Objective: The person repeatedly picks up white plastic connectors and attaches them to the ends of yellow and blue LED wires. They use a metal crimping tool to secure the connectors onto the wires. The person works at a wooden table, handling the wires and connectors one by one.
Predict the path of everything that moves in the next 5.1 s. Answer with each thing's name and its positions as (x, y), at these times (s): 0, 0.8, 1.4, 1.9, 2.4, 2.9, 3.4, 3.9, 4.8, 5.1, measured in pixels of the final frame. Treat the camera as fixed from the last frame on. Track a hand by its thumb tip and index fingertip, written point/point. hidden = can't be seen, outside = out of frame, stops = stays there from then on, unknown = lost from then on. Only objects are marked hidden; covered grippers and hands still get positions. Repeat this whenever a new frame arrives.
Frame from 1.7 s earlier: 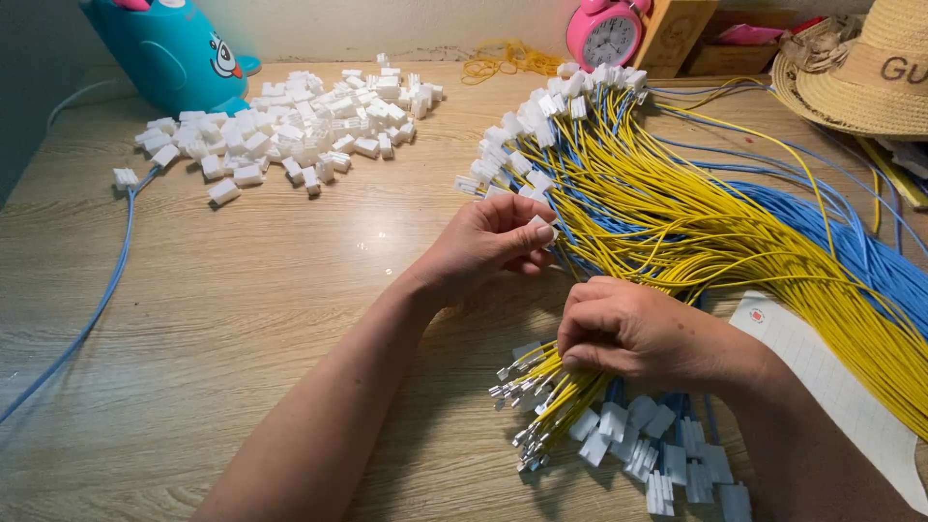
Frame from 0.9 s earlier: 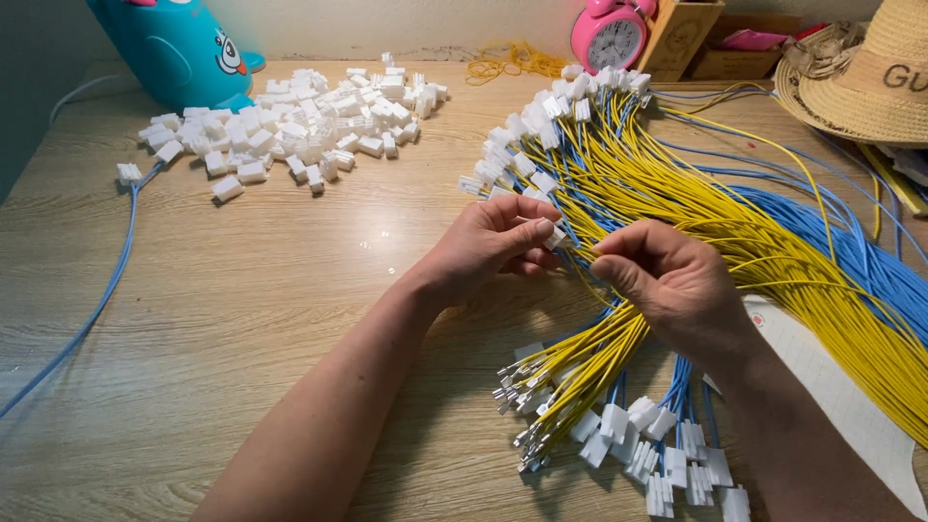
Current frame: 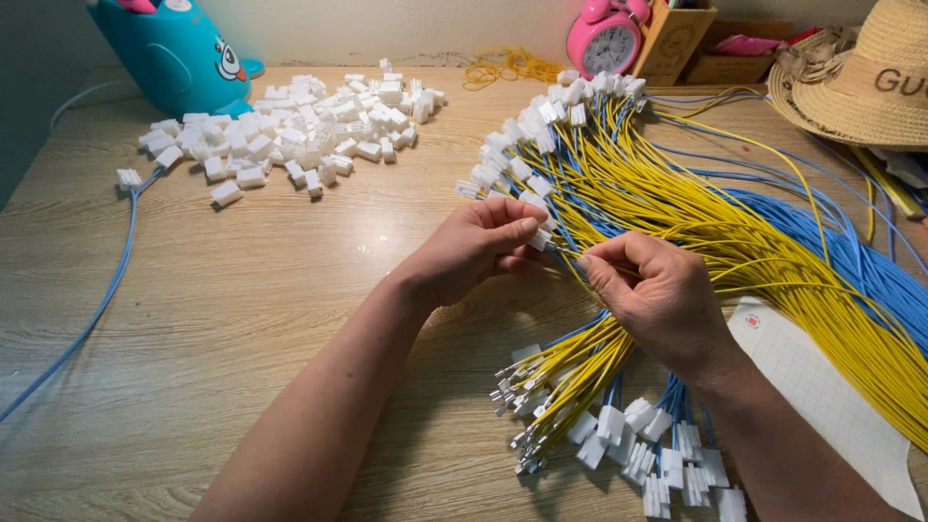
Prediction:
white plastic connector: (539, 239) (540, 235) (542, 237) (547, 238) (552, 242) (551, 226) (562, 235) (560, 237) (547, 219) (549, 222)
single yellow wire with metal terminal: (579, 257) (579, 254) (581, 254) (582, 254) (580, 255) (573, 248) (581, 252) (579, 254) (594, 242) (587, 248)
left hand: (535, 222)/(542, 221) (531, 222)/(541, 217) (534, 221)/(542, 219) (540, 223)/(547, 220) (547, 226)/(553, 224) (547, 209)/(553, 204) (553, 220)/(562, 218) (553, 226)/(563, 223) (535, 206)/(548, 203) (537, 208)/(549, 206)
right hand: (588, 258)/(587, 260) (581, 257)/(587, 258) (583, 256)/(588, 259) (583, 256)/(591, 258) (586, 257)/(592, 264) (577, 254)/(580, 248) (583, 251)/(585, 252) (579, 255)/(583, 261) (609, 246)/(602, 260) (602, 251)/(599, 258)

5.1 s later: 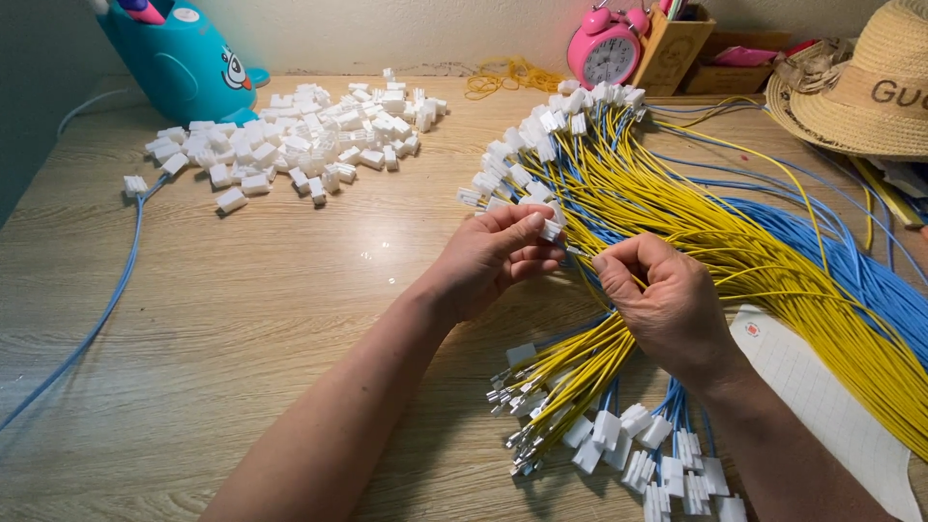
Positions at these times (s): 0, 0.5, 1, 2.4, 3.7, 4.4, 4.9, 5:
white plastic connector: (551, 231) (560, 238) (572, 250) (570, 247) (550, 266) (554, 254) (547, 263) (547, 263)
single yellow wire with metal terminal: (589, 257) (588, 255) (588, 265) (587, 262) (574, 282) (575, 274) hidden hidden
left hand: (539, 217)/(550, 214) (550, 222)/(560, 224) (567, 233)/(572, 240) (567, 233)/(566, 231) (542, 232)/(550, 229) (563, 265)/(566, 243) (553, 244)/(550, 257) (554, 243)/(545, 262)
right hand: (603, 259)/(600, 267) (593, 263)/(605, 266) (591, 264)/(598, 284) (584, 259)/(591, 272) (572, 284)/(568, 286) (576, 275)/(569, 284) (562, 329)/(557, 322) (549, 348)/(548, 346)

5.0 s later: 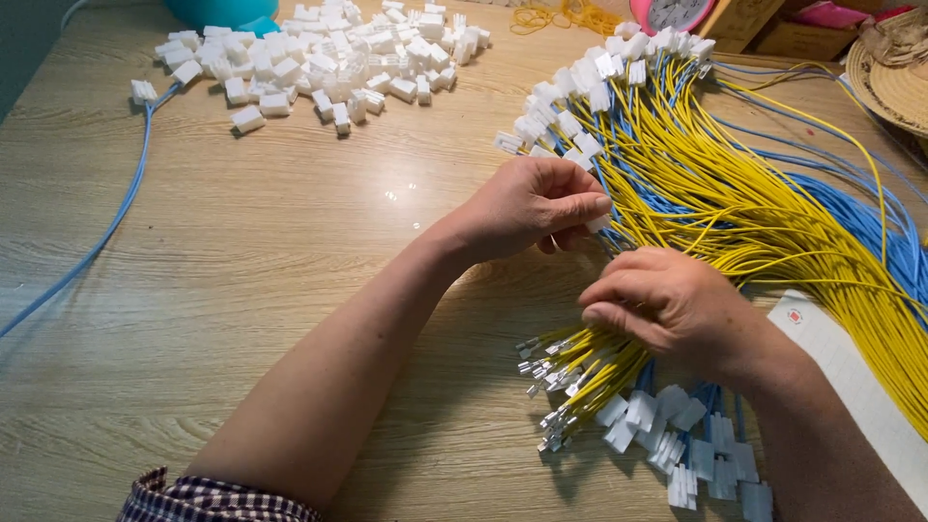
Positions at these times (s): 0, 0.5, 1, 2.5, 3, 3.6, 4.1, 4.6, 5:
white plastic connector: (599, 220) (600, 221) (607, 208) (628, 208) (629, 204) (632, 212) (641, 222) (619, 201) (600, 183)
single yellow wire with metal terminal: hidden hidden (667, 229) (659, 226) (660, 222) (652, 225) (660, 230) (643, 228) (629, 225)
left hand: (610, 199)/(595, 220) (609, 200)/(596, 215) (610, 190)/(602, 201) (621, 179)/(623, 194) (623, 177)/(623, 191) (633, 186)/(631, 197) (644, 198)/(641, 202) (619, 179)/(624, 178) (593, 159)/(603, 160)
right hand: (588, 313)/(585, 311) (581, 347)/(581, 348) (678, 234)/(677, 252) (668, 228)/(674, 231) (673, 223)/(674, 230) (657, 229)/(657, 236) (658, 228)/(657, 241) (655, 227)/(646, 234) (635, 230)/(630, 235)

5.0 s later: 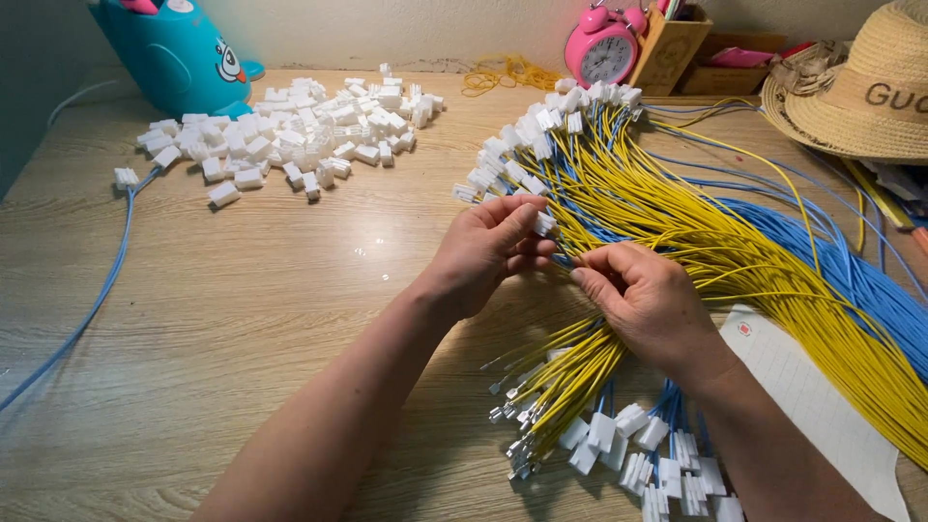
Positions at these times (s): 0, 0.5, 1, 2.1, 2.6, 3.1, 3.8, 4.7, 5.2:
bunch of yellow wires with metal terminals: (570, 378) (570, 378) (570, 378) (564, 331) (534, 299) (561, 285) (567, 299) (553, 241) (567, 230)
left hand: (534, 205)/(545, 204) (526, 201)/(520, 192) (508, 200)/(505, 191) (507, 387)/(516, 300) (479, 336)/(502, 279) (498, 289)/(553, 252) (510, 290)/(527, 282) (502, 263)/(475, 223) (505, 252)/(505, 243)
right hand: (577, 265)/(574, 269) (523, 346)/(518, 341) (525, 323)/(531, 336) (559, 180)/(554, 196) (559, 339)/(529, 279) (583, 327)/(544, 276) (587, 330)/(544, 263) (564, 272)/(551, 264) (567, 271)/(566, 272)

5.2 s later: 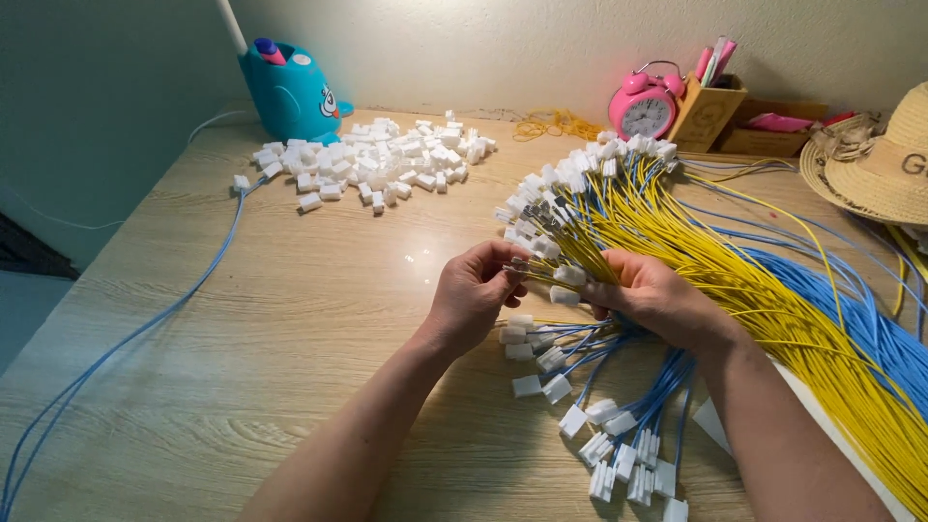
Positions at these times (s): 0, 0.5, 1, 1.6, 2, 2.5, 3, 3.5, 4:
bunch of yellow wires with metal terminals: (580, 249) (580, 250) (583, 254) (595, 239) (603, 233) (604, 232) (645, 204) (611, 220) (609, 219)
bunch of blue wires with white connectors: (603, 391) (603, 391) (603, 391) (603, 391) (603, 391) (603, 391) (603, 391) (603, 391) (619, 406)
left hand: (527, 266)/(528, 259) (572, 280)/(530, 242) (571, 260)/(547, 236) (567, 279)/(558, 257) (565, 318)/(564, 296) (585, 283)/(570, 272) (554, 351)/(551, 334) (525, 271)/(519, 251) (683, 474)/(631, 330)
right hand: (579, 286)/(579, 289) (578, 287)/(578, 289) (579, 292)/(579, 292) (589, 273)/(583, 285) (583, 267)/(590, 272) (587, 269)/(589, 272) (628, 235)/(618, 231) (574, 246)/(590, 254) (580, 235)/(604, 247)

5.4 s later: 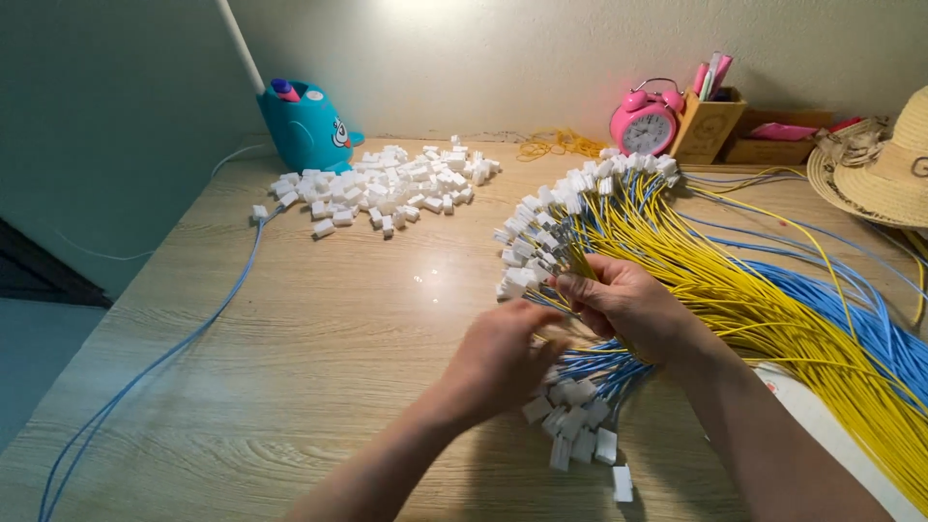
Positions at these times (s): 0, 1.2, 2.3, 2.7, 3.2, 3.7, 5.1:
bunch of yellow wires with metal terminals: (576, 261) (581, 270) (563, 285) (586, 280) (629, 276) (619, 270) (587, 289)
left hand: (562, 345)/(568, 317) (490, 320)/(505, 308) (515, 277)/(523, 273) (520, 341)/(529, 326) (523, 354)/(532, 347) (524, 352)/(535, 339) (532, 294)/(546, 305)
right hand: (558, 280)/(568, 301) (556, 286)/(571, 302) (538, 298)/(545, 306) (560, 298)/(548, 293) (593, 303)/(599, 313) (591, 295)/(600, 318) (576, 310)/(619, 322)

